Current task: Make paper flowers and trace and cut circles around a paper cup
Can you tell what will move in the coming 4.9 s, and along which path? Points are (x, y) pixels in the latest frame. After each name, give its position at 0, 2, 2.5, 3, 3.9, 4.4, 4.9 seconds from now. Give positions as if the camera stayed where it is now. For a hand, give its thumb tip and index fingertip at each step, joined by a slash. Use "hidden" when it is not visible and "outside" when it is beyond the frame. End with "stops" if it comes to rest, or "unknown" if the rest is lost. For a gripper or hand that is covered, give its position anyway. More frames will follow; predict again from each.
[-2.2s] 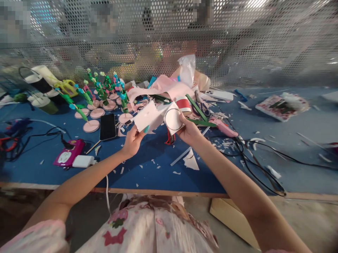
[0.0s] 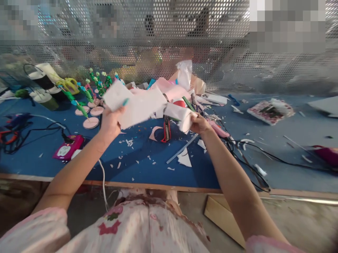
small white paper piece with one traced circle: (180, 116) (156, 101) (158, 102) (160, 100) (181, 95) (163, 101) (161, 100)
larger white paper sheet with several traced circles: (135, 105) hidden hidden hidden (147, 113) stops
left hand: (125, 103)/(119, 97) (156, 94)/(154, 106) (158, 100)/(156, 108) (155, 96)/(158, 103) (144, 107)/(145, 102) (155, 94)/(163, 95) (158, 99)/(159, 102)

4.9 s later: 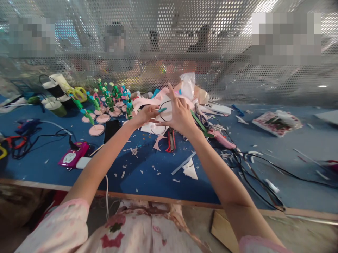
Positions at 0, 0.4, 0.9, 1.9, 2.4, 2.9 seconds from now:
small white paper piece with one traced circle: (166, 110) (181, 104) (178, 104) (167, 99) (163, 101) (160, 102)
left hand: (163, 109)/(164, 112) (151, 107)/(151, 113) (148, 116)/(155, 107) (163, 109)/(159, 98) unknown
right hand: (156, 121)/(164, 89) (169, 114)/(182, 89) (166, 116)/(180, 85) (180, 97)/(164, 116) (187, 104)/(188, 113) (200, 95)/(197, 98)

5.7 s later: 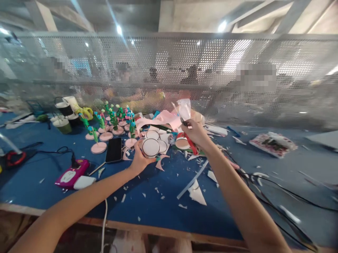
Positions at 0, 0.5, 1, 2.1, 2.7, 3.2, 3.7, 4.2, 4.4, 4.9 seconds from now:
small white paper piece with one traced circle: (151, 147) (150, 138) (150, 140) (157, 151) (158, 153) (158, 154) stops
red and black utility knife: (189, 136) (184, 166) (173, 152) (168, 160) (169, 158) (168, 159) stops
left hand: (159, 159)/(144, 142) (157, 148)/(146, 129) (157, 157)/(144, 134) (160, 166)/(156, 143) (161, 167)/(157, 144) (161, 170)/(156, 142) (161, 172)/(155, 144) (160, 170)/(159, 147) (160, 168)/(159, 145) (159, 173)/(158, 147)
right hand: (181, 127)/(183, 127) (176, 150)/(179, 149) (170, 150)/(167, 141) (166, 161)/(166, 160) (167, 160)/(167, 159) (166, 161)/(167, 161) (167, 159)/(166, 160) stops

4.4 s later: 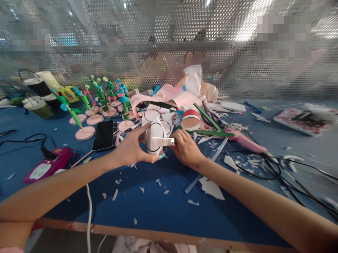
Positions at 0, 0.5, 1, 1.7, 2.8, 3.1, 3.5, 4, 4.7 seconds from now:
red and black utility knife: (172, 142) (171, 145) (172, 142) (171, 143) (169, 146) (173, 141) (170, 145) (169, 147) (178, 135)
left hand: (160, 156)/(158, 126) (158, 162)/(158, 128) (157, 161)/(156, 126) (160, 156)/(153, 126) (159, 162)/(155, 134) (159, 158)/(154, 134) (158, 159)/(154, 131) (159, 161)/(152, 128) (157, 154)/(148, 123)
right hand: (170, 141)/(169, 144) (171, 143)/(168, 145) (169, 142)/(169, 143) (170, 142)/(168, 142) (169, 143)/(167, 143) (170, 141)/(169, 141) (170, 143)/(167, 143) (171, 143)/(167, 143) (173, 136)/(176, 133)

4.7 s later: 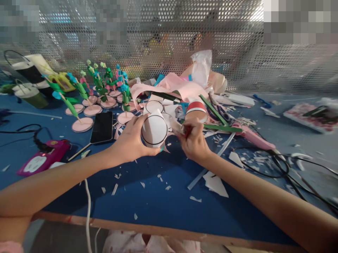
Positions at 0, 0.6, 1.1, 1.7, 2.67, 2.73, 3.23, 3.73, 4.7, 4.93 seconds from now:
small white paper piece with one traced circle: (155, 129) (150, 118) (155, 121) (158, 127) (159, 131) (159, 131) (159, 129) stops
red and black utility knife: (182, 129) (204, 136) (189, 164) (196, 172) (198, 175) (197, 175) (198, 172) (198, 177) (201, 181) (200, 181)
left hand: (159, 149)/(150, 116) (160, 140)/(143, 100) (152, 128)/(149, 106) (159, 134)/(147, 124) (155, 137)/(144, 132) (154, 138)/(144, 133) (160, 134)/(147, 118) unknown
right hand: (177, 130)/(180, 127) (197, 98)/(193, 117) (178, 119)/(174, 139) (182, 126)/(186, 151) (181, 129)/(189, 157) (181, 129)/(189, 158) (184, 126)/(189, 153) (181, 130)/(192, 156) (182, 133)/(192, 149) (182, 133)/(190, 149)

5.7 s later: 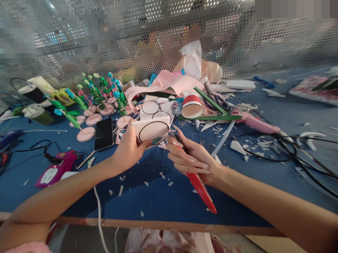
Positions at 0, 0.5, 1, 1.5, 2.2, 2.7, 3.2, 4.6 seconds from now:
small white paper piece with one traced circle: (153, 131) (147, 125) (148, 126) (149, 127) (152, 130) (154, 133) (155, 133) (151, 127)
left hand: (152, 140)/(140, 122) (146, 133)/(135, 123) (148, 134)/(136, 119) (148, 136)/(136, 116) (149, 139)/(139, 122) (150, 140)/(143, 128) (150, 141)/(143, 129) (146, 134)/(141, 127)
right hand: (174, 130)/(181, 147) (174, 129)/(177, 148) (175, 130)/(180, 149) (175, 130)/(181, 149) (172, 131)/(178, 151) (173, 128)/(178, 156) (176, 123)/(179, 156) (176, 122)/(176, 148)

